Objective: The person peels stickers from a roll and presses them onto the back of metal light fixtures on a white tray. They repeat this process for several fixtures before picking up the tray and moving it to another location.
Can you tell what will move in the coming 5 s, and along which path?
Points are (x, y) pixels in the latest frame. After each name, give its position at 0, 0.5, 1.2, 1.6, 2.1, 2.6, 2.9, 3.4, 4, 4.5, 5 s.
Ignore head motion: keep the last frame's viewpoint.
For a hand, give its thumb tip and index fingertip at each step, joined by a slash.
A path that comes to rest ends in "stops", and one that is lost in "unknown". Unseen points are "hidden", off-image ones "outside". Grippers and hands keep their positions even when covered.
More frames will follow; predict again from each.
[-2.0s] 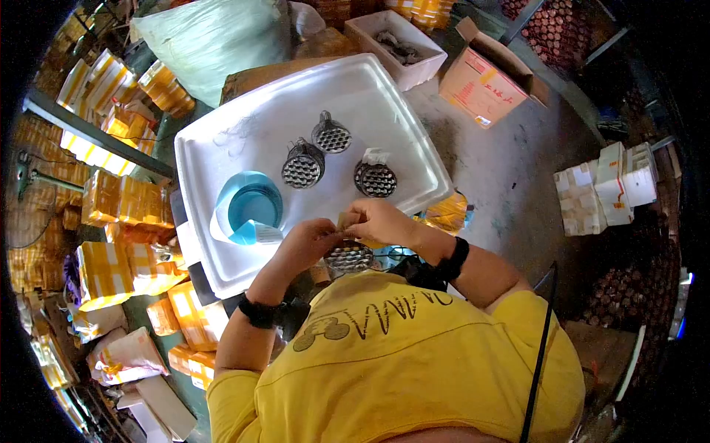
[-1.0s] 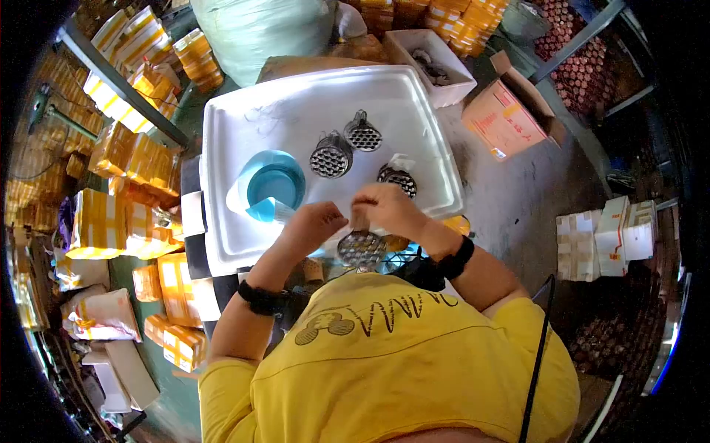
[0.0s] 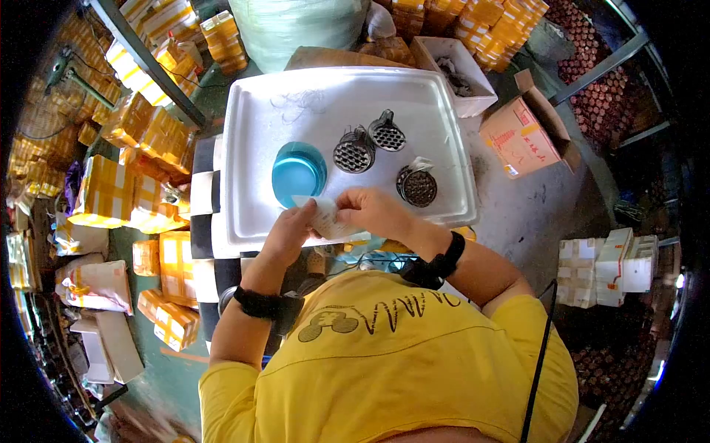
round perforated metal fixture: (353, 156) (353, 156) (353, 156) (356, 155) (359, 152) (352, 216) (351, 223) (355, 227) (354, 239) (349, 231) (347, 223)
white sticker label: (324, 215) (332, 214) (421, 167) (458, 164) (468, 182) (386, 184) (384, 185) (383, 184) (374, 203) (366, 200) (369, 190)
left hand: (309, 199)/(327, 210) (313, 198)/(328, 209) (271, 197)/(258, 203) (345, 145)/(333, 136) (348, 141)/(349, 135) (353, 199)/(357, 195) (347, 204)/(350, 201) (354, 208)/(357, 206) (361, 220)/(365, 210) (352, 214)/(358, 204) (349, 197)/(357, 197)
right hand: (340, 217)/(336, 209) (343, 206)/(340, 198) (440, 170)/(443, 167) (470, 177)/(471, 171) (477, 195)/(475, 190) (403, 184)/(401, 181) (394, 184)/(389, 178) (395, 183)/(390, 176) (390, 200)/(383, 190) (380, 200)/(373, 188) (384, 192)/(376, 179)

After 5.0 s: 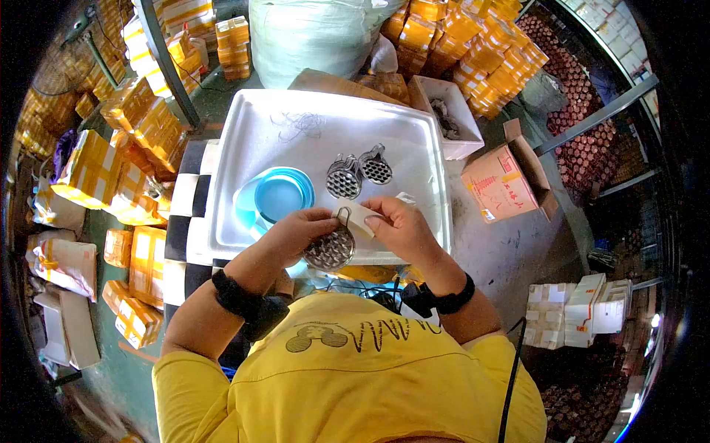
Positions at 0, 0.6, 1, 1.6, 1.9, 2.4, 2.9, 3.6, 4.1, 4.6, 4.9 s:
round perforated metal fixture: (330, 246) (330, 247) (332, 249) (348, 242) (349, 239) (347, 239) (352, 245) (354, 250) (345, 261) (352, 256) (352, 264)
white sticker label: (356, 217) (356, 219) (354, 218) (352, 211) (354, 209) (353, 197) (361, 201) (358, 216) (352, 225) (355, 227) (357, 238)
left hand: (336, 221)/(343, 222) (339, 223)/(345, 223) (344, 228)/(349, 230) (343, 225)/(352, 221) (350, 219)/(354, 220) (339, 213)/(340, 214) (344, 219)/(346, 221) (351, 225)/(342, 233) (348, 218)/(343, 218) (349, 223)/(348, 228) (354, 231)/(350, 229)
right hand: (370, 220)/(363, 208) (365, 231)/(360, 198) (373, 230)/(364, 227) (359, 206)/(362, 199) (358, 205)/(363, 198) (356, 204)/(361, 183) (353, 211)/(359, 202) (362, 204)/(360, 214) (356, 227)/(359, 231) (365, 215)/(361, 219) (363, 225)/(363, 221)

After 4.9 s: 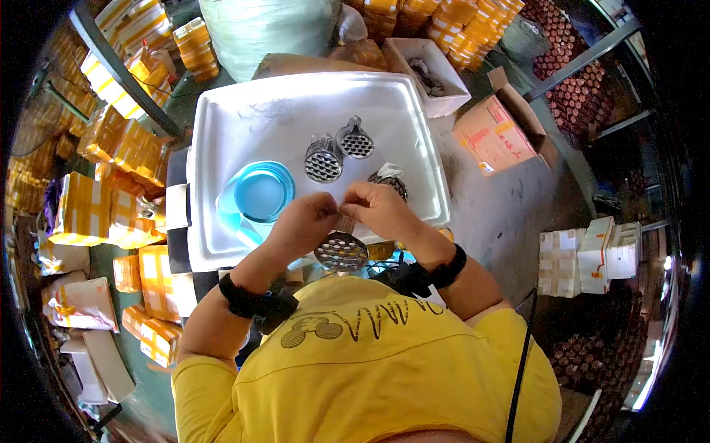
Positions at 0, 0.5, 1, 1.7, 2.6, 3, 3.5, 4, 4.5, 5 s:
round perforated metal fixture: (341, 251) (353, 259) (384, 196) stops
white sticker label: (344, 221) (355, 228) (384, 172) stops
left hand: (336, 217)/(333, 215) (331, 225)/(327, 226) (242, 216)/(231, 228) (274, 223)/(277, 210) (288, 228)/(284, 216) (271, 241)/(277, 240) (277, 240)/(280, 240) (294, 261)/(301, 247) (264, 210)/(273, 208) (270, 201)/(282, 201)
right hand: (345, 209)/(344, 204) (355, 218)/(357, 214) (386, 180)/(386, 172) (292, 237)/(287, 220) (322, 205)/(311, 205) (338, 202)/(332, 193) (310, 260)/(301, 236) (309, 230)/(301, 219) (323, 239)/(313, 236) (301, 223)/(301, 202)

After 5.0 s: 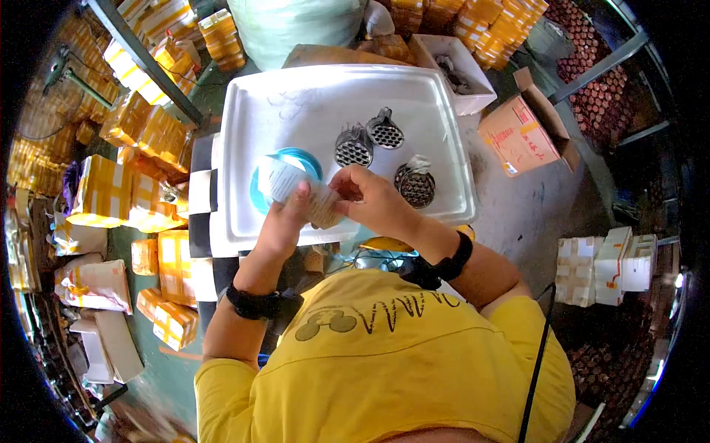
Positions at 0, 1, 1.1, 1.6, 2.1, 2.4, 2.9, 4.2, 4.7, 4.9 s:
round perforated metal fixture: (354, 153) (354, 153) (354, 153) (354, 153) (358, 154) (351, 158) (351, 217) (347, 240) (359, 224) (361, 225)
white sticker label: (323, 206) (324, 209) (324, 209) (410, 168) (439, 177) (444, 172) (387, 166) (359, 202) (354, 183) (356, 182)
left hand: (303, 183)/(314, 184) (305, 184)/(324, 194) (305, 184)/(324, 194) (279, 192)/(266, 191) (349, 148)/(335, 143) (340, 144)/(344, 142) (350, 198)/(353, 192) (351, 218)/(364, 214) (348, 207)/(358, 191) (351, 204)/(361, 191)
right hand: (333, 206)/(334, 185) (339, 204)/(339, 193) (340, 201)/(339, 193) (424, 176)/(431, 168) (453, 187)/(455, 183) (456, 180)/(458, 175) (402, 169)/(394, 151) (387, 211)/(369, 211) (362, 183)/(367, 172) (366, 179)/(370, 171)

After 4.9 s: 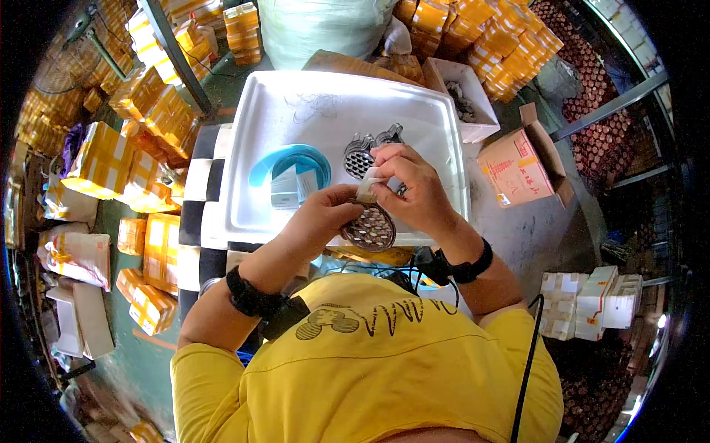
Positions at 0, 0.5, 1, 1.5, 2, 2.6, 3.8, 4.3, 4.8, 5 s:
round perforated metal fixture: (368, 228) (369, 228) (365, 223) (367, 224) (359, 236) (374, 239) (410, 205) (421, 207) stops
white sticker label: (368, 187) (369, 183) (372, 178) (374, 176) (359, 194) (379, 198) hidden (422, 178) stops
white sticker label: hidden hidden hidden hidden hidden hidden hidden (307, 209) (314, 213) (341, 201)
left hand: (361, 208)/(371, 197) (362, 197)/(371, 197) (359, 196)/(366, 196) (363, 194)/(370, 196) (367, 208)/(364, 208) (380, 210)/(381, 208) (266, 209)/(254, 211) (294, 192)/(311, 196) (295, 187)/(309, 189) (280, 186)/(292, 193)
right hand: (380, 186)/(384, 178) (374, 186)/(379, 172) (368, 189)/(375, 175) (371, 185)/(380, 176) (368, 191)/(373, 190) (389, 212)/(388, 202) (402, 186)/(404, 180) (314, 208)/(311, 191) (320, 201)/(318, 194) (335, 202)/(334, 195)

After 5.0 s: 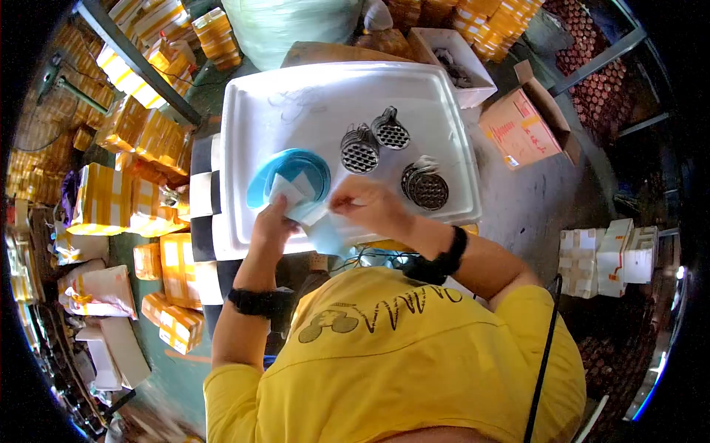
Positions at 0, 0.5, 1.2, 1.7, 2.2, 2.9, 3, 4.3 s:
round perforated metal fixture: (359, 156) (359, 156) (355, 154) (374, 208) (360, 228) (364, 225) (364, 224) (377, 231)
white sticker label: (343, 206) (428, 180) (443, 176) (402, 184) (379, 187) (380, 189) (382, 188) (374, 195)
left hand: (279, 196)/(294, 200) (349, 152)/(334, 146) (344, 150)/(334, 140) (371, 185)/(379, 174) (364, 212)/(373, 192) (363, 206)/(369, 193) (362, 202)/(370, 192) (369, 210)/(381, 199)
right hand: (337, 207)/(335, 201) (443, 180)/(448, 166) (458, 182)/(455, 175) (418, 184)/(414, 178) (394, 181)/(390, 174) (396, 184)/(392, 177) (397, 182)/(394, 175) (386, 189)/(388, 181)

